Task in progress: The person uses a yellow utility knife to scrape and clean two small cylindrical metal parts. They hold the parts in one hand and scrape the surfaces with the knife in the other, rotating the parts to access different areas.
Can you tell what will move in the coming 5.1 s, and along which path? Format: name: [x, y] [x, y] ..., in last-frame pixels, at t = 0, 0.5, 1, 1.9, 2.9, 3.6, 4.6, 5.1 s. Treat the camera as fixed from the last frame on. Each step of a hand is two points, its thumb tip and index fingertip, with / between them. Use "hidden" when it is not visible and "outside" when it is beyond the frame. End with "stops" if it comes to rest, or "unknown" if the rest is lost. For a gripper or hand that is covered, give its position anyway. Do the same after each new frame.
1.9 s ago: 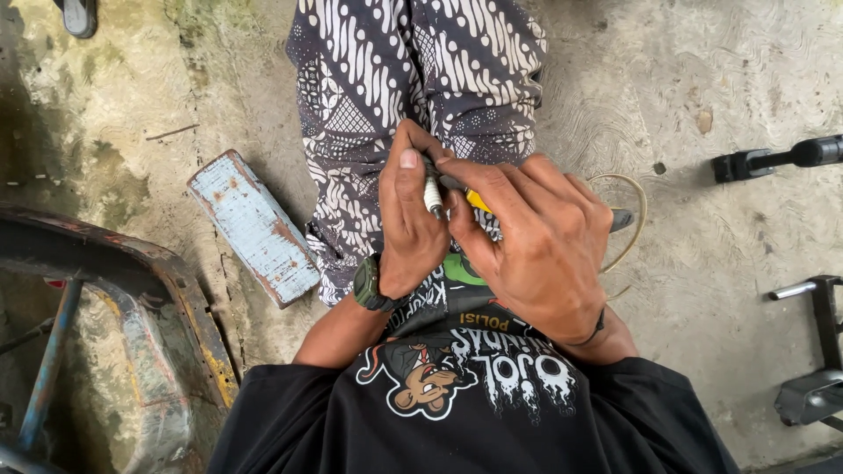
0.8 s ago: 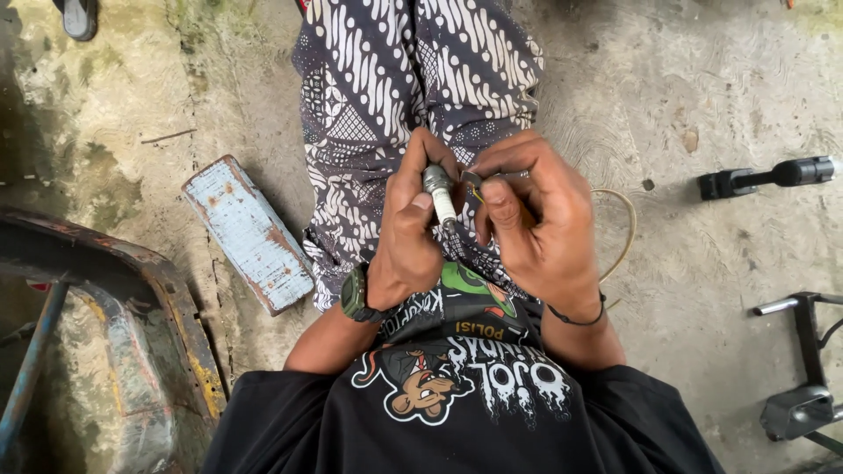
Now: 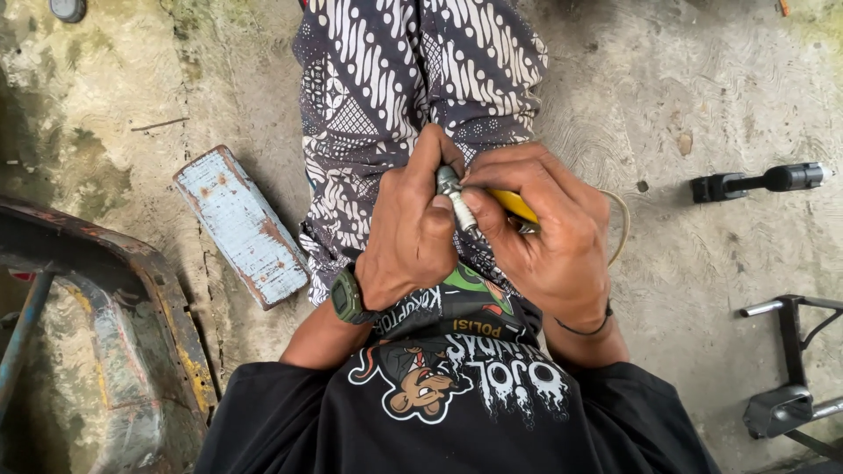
yellow utility knife: [514, 204] [517, 207] [519, 208] [529, 209] [514, 178] [526, 179] [531, 175] [530, 190]
white and metal spark plug: [456, 199] [460, 200] [461, 199] [466, 203] [476, 138] [460, 146] stops
left hand: [440, 209]/[460, 183] [452, 201]/[464, 179] [453, 194]/[464, 182] [456, 201]/[472, 182] [464, 168]/[460, 161] [455, 184]/[467, 181] [471, 177]/[453, 178] [470, 179]/[467, 146]
right hand: [467, 192]/[471, 181] [468, 192]/[470, 184] [468, 194]/[473, 182] [479, 190]/[485, 181] [506, 183]/[493, 132] [497, 186]/[502, 123] [496, 166]/[513, 95] [489, 180]/[499, 155]

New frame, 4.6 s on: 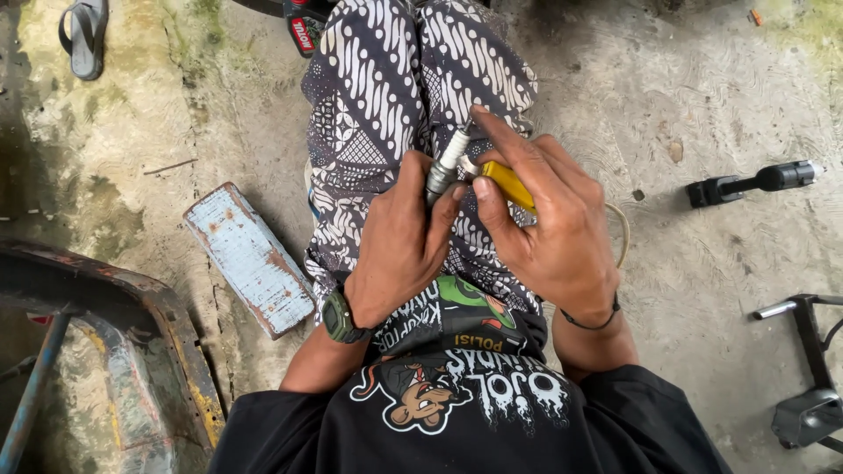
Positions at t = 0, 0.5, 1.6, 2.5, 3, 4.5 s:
yellow utility knife: [508, 184] [510, 198] [534, 184] [571, 165] [505, 188] [484, 205]
white and metal spark plug: [448, 161] [443, 164] [444, 180] [444, 182] [439, 170] [438, 176]
left hand: [456, 191]/[441, 193] [455, 193]/[451, 163] [455, 205]/[453, 195] [451, 203]/[447, 188] [437, 185]/[450, 179] [425, 181]/[435, 192]
right hand: [476, 178]/[485, 114] [470, 191]/[479, 168] [485, 172]/[501, 169] [523, 134]/[542, 134] [471, 190]/[471, 145] [446, 196]/[454, 179]

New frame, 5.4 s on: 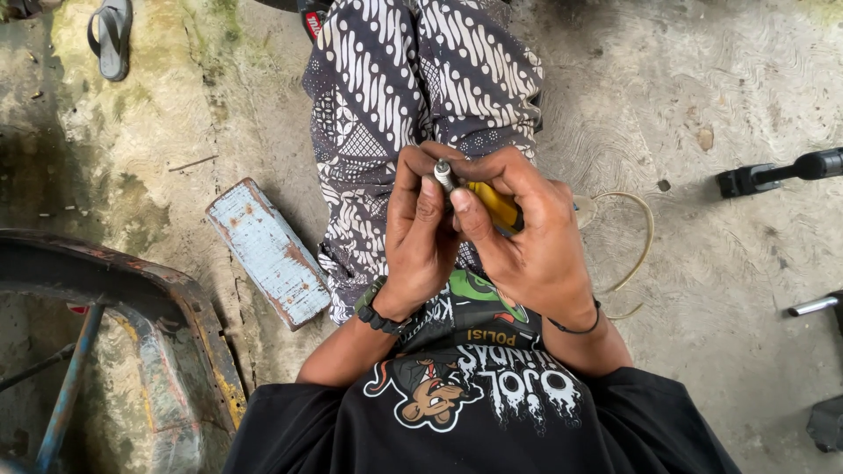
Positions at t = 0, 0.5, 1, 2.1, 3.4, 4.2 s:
yellow utility knife: [494, 204] [495, 205] [497, 207] [495, 205] [491, 194] [537, 195]
white and metal spark plug: [444, 175] [444, 176] [445, 179] [445, 181] [443, 175] [404, 188]
left hand: [431, 180]/[440, 191] [432, 183]/[440, 191] [431, 185]/[442, 192] [432, 184]/[444, 197] [432, 169]/[450, 171] [402, 184]/[421, 183]
right hand: [457, 195]/[459, 180] [456, 198]/[461, 182] [458, 199]/[458, 179] [455, 199]/[451, 168] [458, 184]/[452, 157] [505, 188]/[510, 163]

